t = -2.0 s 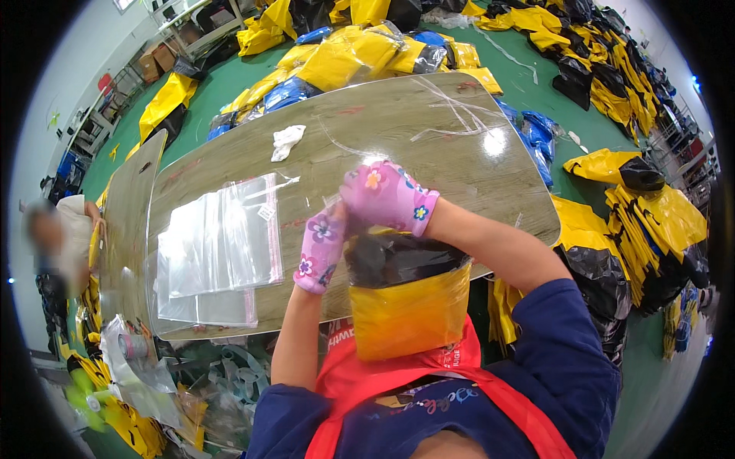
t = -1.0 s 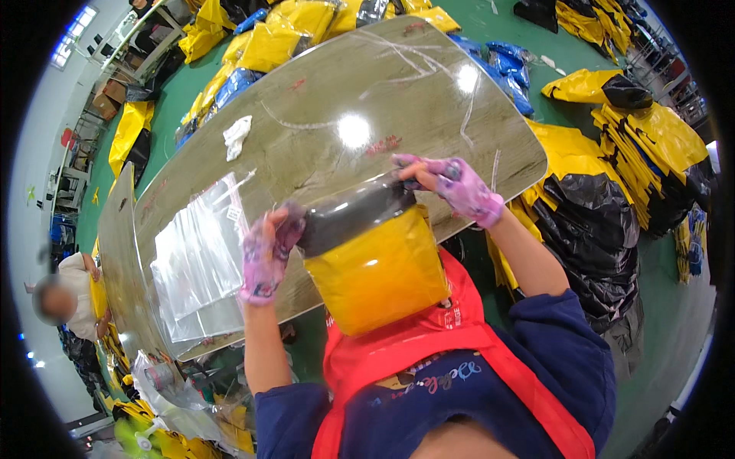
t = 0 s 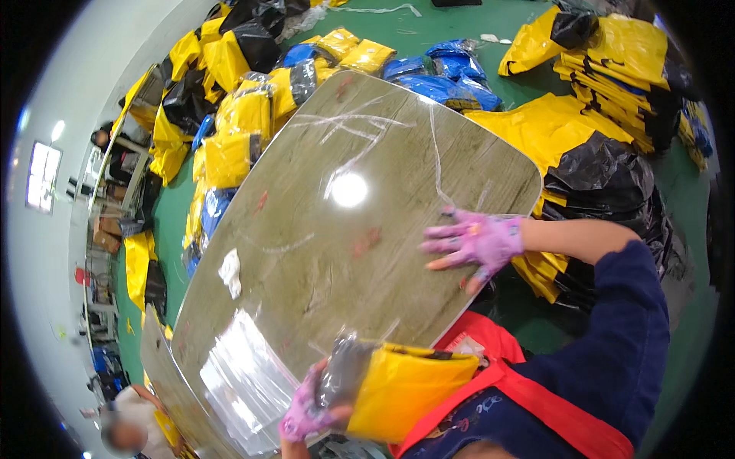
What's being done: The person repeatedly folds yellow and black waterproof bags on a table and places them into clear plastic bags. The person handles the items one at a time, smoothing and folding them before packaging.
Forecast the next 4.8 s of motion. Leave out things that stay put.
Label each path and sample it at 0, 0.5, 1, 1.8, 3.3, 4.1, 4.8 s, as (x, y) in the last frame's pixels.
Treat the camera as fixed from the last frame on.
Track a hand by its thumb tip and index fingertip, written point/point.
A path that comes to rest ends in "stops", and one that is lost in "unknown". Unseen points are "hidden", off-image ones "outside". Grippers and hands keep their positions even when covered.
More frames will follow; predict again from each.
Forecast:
folded yellow and black bag in clear wrapper: (396, 388) (135, 203) (177, 241) stops
yellow and black waterproof bag: (568, 155) (568, 155) (569, 156) (454, 244) (337, 286) (367, 291) (390, 300)
left hand: (346, 412)/(316, 358) (195, 218)/(176, 220) (577, 304)/(579, 275) (295, 233)/(272, 226) (370, 300)/(353, 270) (357, 365)/(330, 330) (452, 302)/(457, 270)
right hand: (464, 296)/(421, 272) (471, 82)/(472, 73) (562, 130)/(562, 135) (518, 390)/(505, 388) (330, 218)/(305, 220) (434, 253)/(404, 225) (458, 264)/(450, 261)

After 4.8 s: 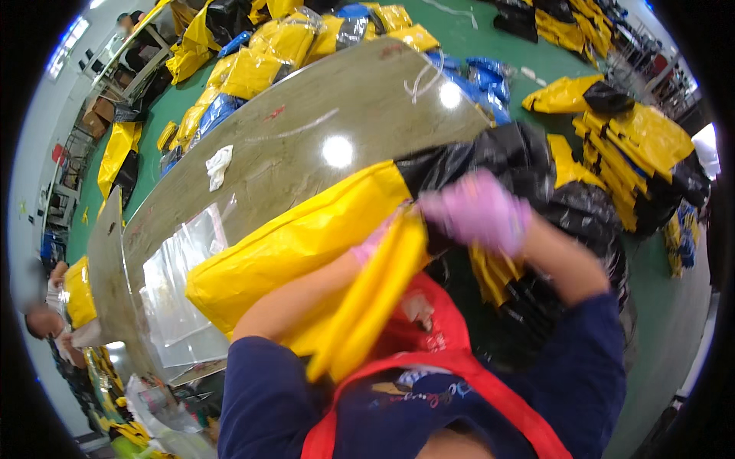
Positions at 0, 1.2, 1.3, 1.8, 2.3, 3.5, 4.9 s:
yellow and black waterproof bag: (362, 235) (363, 226) (368, 224) (367, 222) (326, 261) (385, 230) (399, 216)
clear plastic bag: (184, 264) (184, 264) (184, 264) (184, 264) (184, 264) (184, 264) (207, 254)
left hand: (419, 256)/(434, 228) (355, 247)/(340, 207) (361, 248)/(347, 208) (427, 175)/(413, 149) (293, 248)/(286, 217) (418, 204)/(403, 158) (185, 243)/(179, 243)
right hand: (443, 212)/(436, 208) (434, 204)/(414, 159) (474, 163)/(467, 138) (514, 157)/(523, 146) (395, 268)/(361, 234) (400, 321)/(387, 307) (439, 218)/(440, 212)

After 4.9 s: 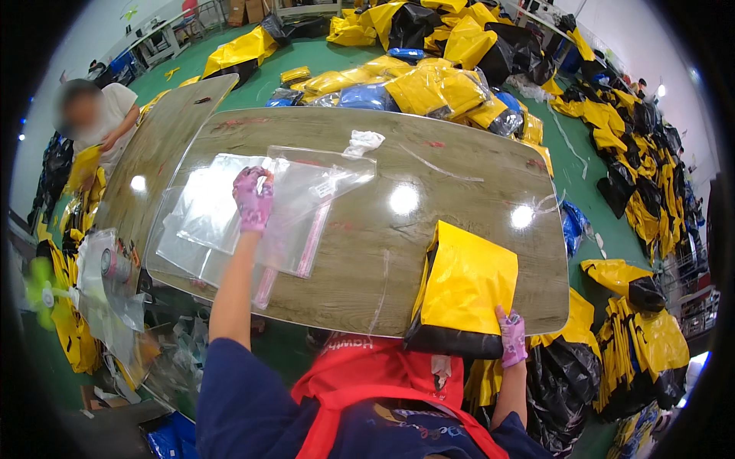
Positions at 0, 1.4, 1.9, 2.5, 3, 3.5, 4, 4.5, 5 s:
yellow and black waterproof bag: (465, 289) (533, 313) (519, 326) (502, 340) (464, 356) (463, 356) (419, 350) (398, 357) (401, 356)
clear plastic bag: (296, 207) (465, 273) (471, 287) (428, 257) (420, 264) (410, 267) (422, 266) (426, 278) (452, 265)
left hand: (274, 179)/(267, 175) (476, 236)/(473, 197) (459, 323)/(479, 298) (413, 289)/(426, 264) (399, 300)/(417, 282) (406, 298)/(420, 281) (406, 294)/(425, 279) (385, 336)/(397, 302) (379, 341)/(391, 310)
right hand: (496, 308)/(495, 305) (545, 342)/(536, 329) unknown

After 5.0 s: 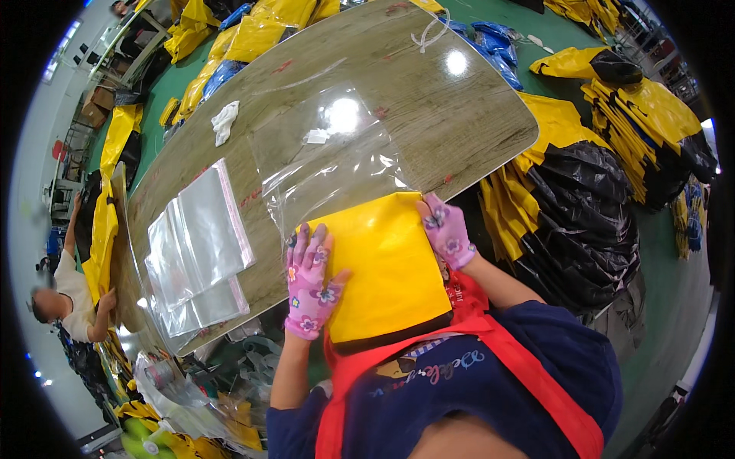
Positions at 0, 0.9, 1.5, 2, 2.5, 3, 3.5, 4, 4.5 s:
yellow and black waterproof bag: (377, 271) (367, 267) (383, 267) (366, 187) (347, 176) (424, 89) (426, 214) (369, 212) (394, 267)
clear plastic bag: (331, 161) (332, 165) (355, 193) (317, 176) (309, 169) (404, 81) (423, 213) (369, 212) (392, 257)
left hand: (346, 271)/(331, 237) (306, 259)/(297, 240) (340, 279)/(333, 262) (389, 267)/(369, 249) (480, 234)/(504, 168) (409, 262)/(386, 201) (367, 298)/(311, 191) (160, 252)/(191, 213) (184, 185)/(219, 194)
right hand: (415, 205)/(426, 212) (398, 221)/(398, 189) (422, 257)/(418, 243) (441, 238)/(447, 190) (449, 221)/(454, 156) (479, 170)/(503, 99) (500, 167)/(500, 158) (516, 128)/(532, 114) (489, 78)/(494, 79)

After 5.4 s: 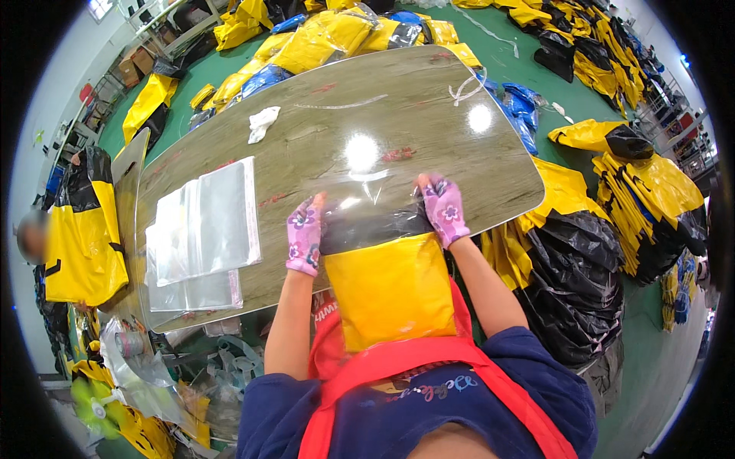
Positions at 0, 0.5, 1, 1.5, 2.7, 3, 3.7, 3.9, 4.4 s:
yellow and black waterproof bag: (387, 281) (381, 271) (381, 257) (390, 269) hidden hidden hidden hidden hidden
clear plastic bag: (385, 270) (379, 262) (379, 253) (389, 264) hidden hidden hidden hidden hidden
yellow and black waterproof bag: (565, 224) (565, 224) (565, 224) (565, 224) (368, 143) (353, 219) (367, 210) (368, 211) (369, 184)
left hand: (318, 198)/(326, 198) (298, 194)/(311, 197) (278, 207)/(295, 206) (286, 245)/(297, 225) (339, 123)/(372, 134) (213, 153)/(238, 153) (218, 199)/(208, 191) (259, 231)/(244, 200) (356, 181)/(352, 154)
right hand: (418, 181)/(417, 188) (385, 118)/(380, 108) (425, 164)/(410, 173) (457, 241)/(444, 227) (472, 348)/(482, 332) (489, 262)/(495, 262) (488, 178)/(485, 156) (431, 81)/(440, 66) (431, 181)/(412, 175)

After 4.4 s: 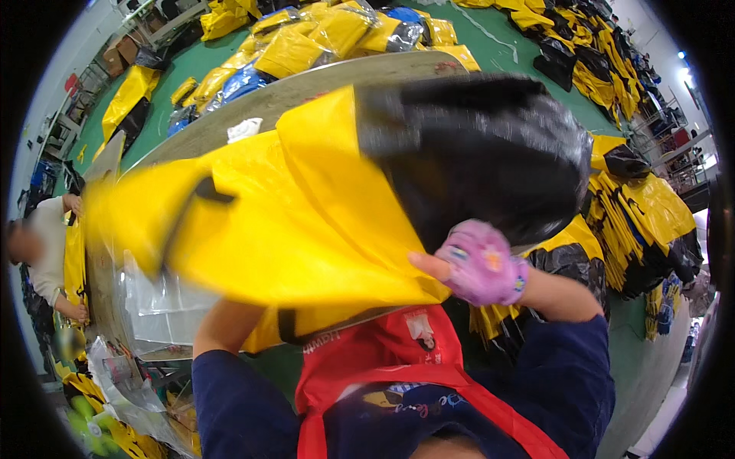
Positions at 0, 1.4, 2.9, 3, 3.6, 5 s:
yellow and black waterproof bag: (356, 201) (368, 220) (381, 264) (375, 260) (396, 252) (330, 270)
left hand: (346, 215)/(342, 183) (361, 198)/(345, 151) (190, 292)/(174, 275) (180, 286)/(162, 267) (366, 243)/(346, 208) (197, 266)/(210, 247)
right hand: (437, 236)/(415, 229) (463, 161)/(476, 129) (455, 220)/(468, 217) (454, 221)/(467, 218) (492, 219)/(489, 200) (319, 266)/(319, 233)

